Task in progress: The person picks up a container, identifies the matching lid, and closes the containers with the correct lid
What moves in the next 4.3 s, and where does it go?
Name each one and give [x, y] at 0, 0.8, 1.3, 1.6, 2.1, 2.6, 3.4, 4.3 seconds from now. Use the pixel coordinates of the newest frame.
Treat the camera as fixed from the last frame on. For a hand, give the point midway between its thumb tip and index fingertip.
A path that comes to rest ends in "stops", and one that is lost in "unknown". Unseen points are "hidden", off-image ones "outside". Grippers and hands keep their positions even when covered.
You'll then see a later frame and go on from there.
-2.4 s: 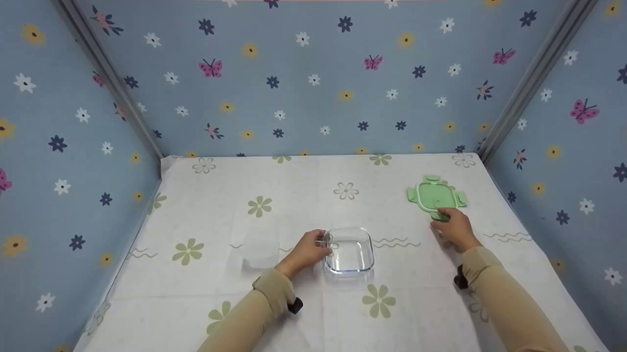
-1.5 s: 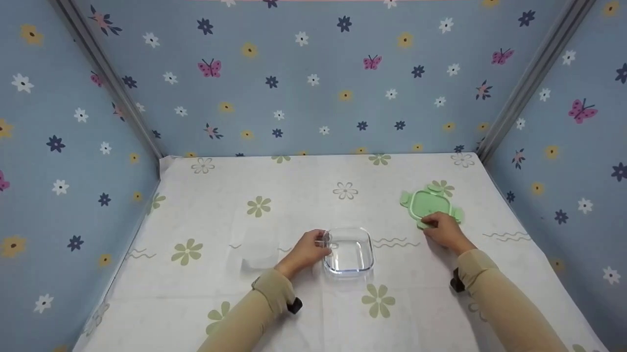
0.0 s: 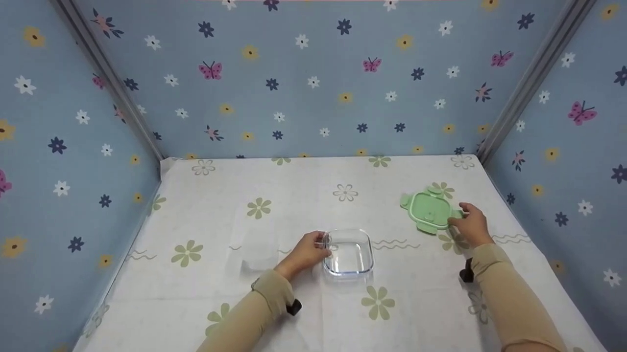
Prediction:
green plastic lid with clip tabs: [430, 210] [430, 210] [428, 213] [428, 215] [422, 225] [418, 228] [412, 227] [410, 223]
right hand: [448, 207] [447, 208] [442, 214] [440, 217] [436, 220] [429, 217] [421, 210] [417, 207]

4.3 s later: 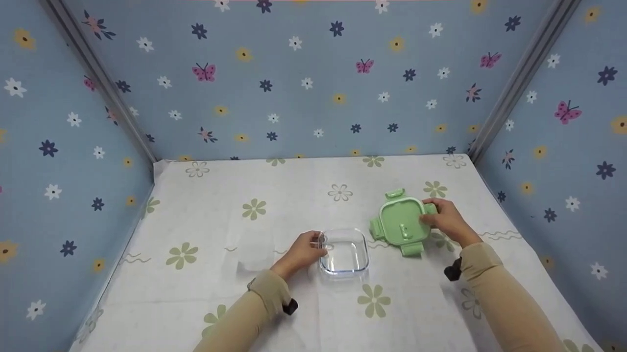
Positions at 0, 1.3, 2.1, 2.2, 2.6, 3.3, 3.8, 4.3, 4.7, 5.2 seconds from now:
green plastic lid with clip tabs: [404, 222] [397, 211] [387, 199] [386, 198] [376, 195] [361, 197] [351, 200] [347, 202] [347, 204] [347, 207]
left hand: [318, 239] [316, 224] [313, 204] [313, 202] [315, 194] [320, 191] [322, 192] [323, 198] [320, 202] [318, 205]
right hand: [411, 206] [407, 200] [399, 191] [398, 190] [388, 187] [373, 190] [364, 192] [362, 197] [360, 202] [360, 203]

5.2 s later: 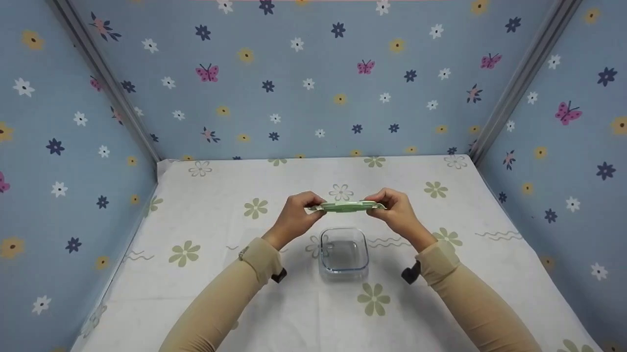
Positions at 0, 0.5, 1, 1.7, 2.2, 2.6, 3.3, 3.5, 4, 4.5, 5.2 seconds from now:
green plastic lid with clip tabs: [348, 206] [345, 209] [345, 211] [345, 219] [345, 221] [346, 223] [350, 205] [351, 204] [351, 204] [349, 205] [349, 213]
left hand: [319, 204] [317, 208] [316, 212] [316, 218] [315, 219] [315, 217] [309, 193] [312, 194] [320, 197] [320, 197] [320, 203]

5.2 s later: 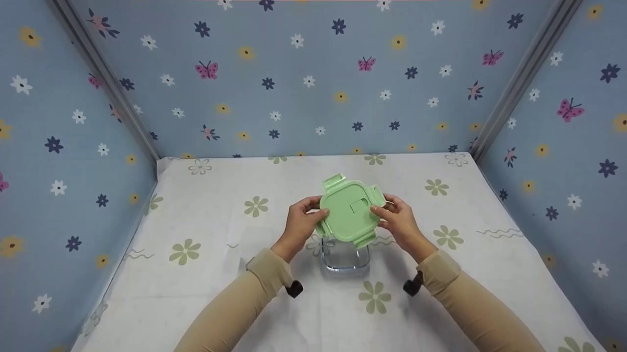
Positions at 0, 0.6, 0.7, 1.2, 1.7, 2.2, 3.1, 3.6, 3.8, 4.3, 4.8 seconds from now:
green plastic lid with clip tabs: [350, 211] [349, 224] [349, 226] [349, 230] [347, 235] [346, 241] [347, 248] stops
left hand: [320, 200] [321, 209] [322, 210] [321, 212] [318, 218] [316, 224] [316, 233] [316, 232] [316, 232] [315, 231] [318, 224]
right hand: [367, 198] [365, 204] [364, 206] [361, 214] [360, 220] [359, 227] [359, 235] [359, 234] [358, 234] [358, 233] [357, 226]

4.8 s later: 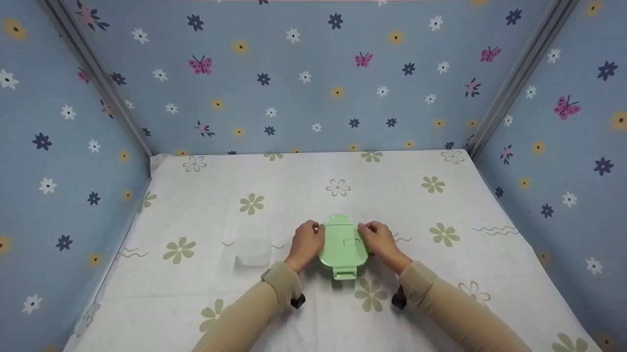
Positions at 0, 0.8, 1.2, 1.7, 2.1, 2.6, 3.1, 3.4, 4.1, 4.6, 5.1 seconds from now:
right hand: [353, 224] [353, 223] [353, 223] [353, 223] [352, 224] [352, 226] [359, 233] [357, 235] stops

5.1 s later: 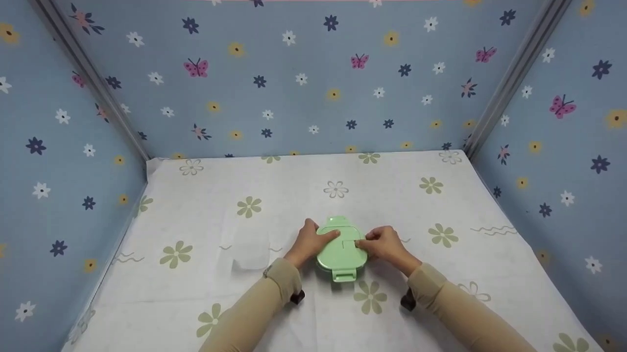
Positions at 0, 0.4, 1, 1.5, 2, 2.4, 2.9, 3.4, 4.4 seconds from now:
left hand: [322, 226] [322, 227] [322, 226] [323, 226] [322, 225] [322, 226] [322, 226] [319, 226] [310, 237]
right hand: [352, 239] [351, 240] [352, 239] [350, 226] [344, 225] stops

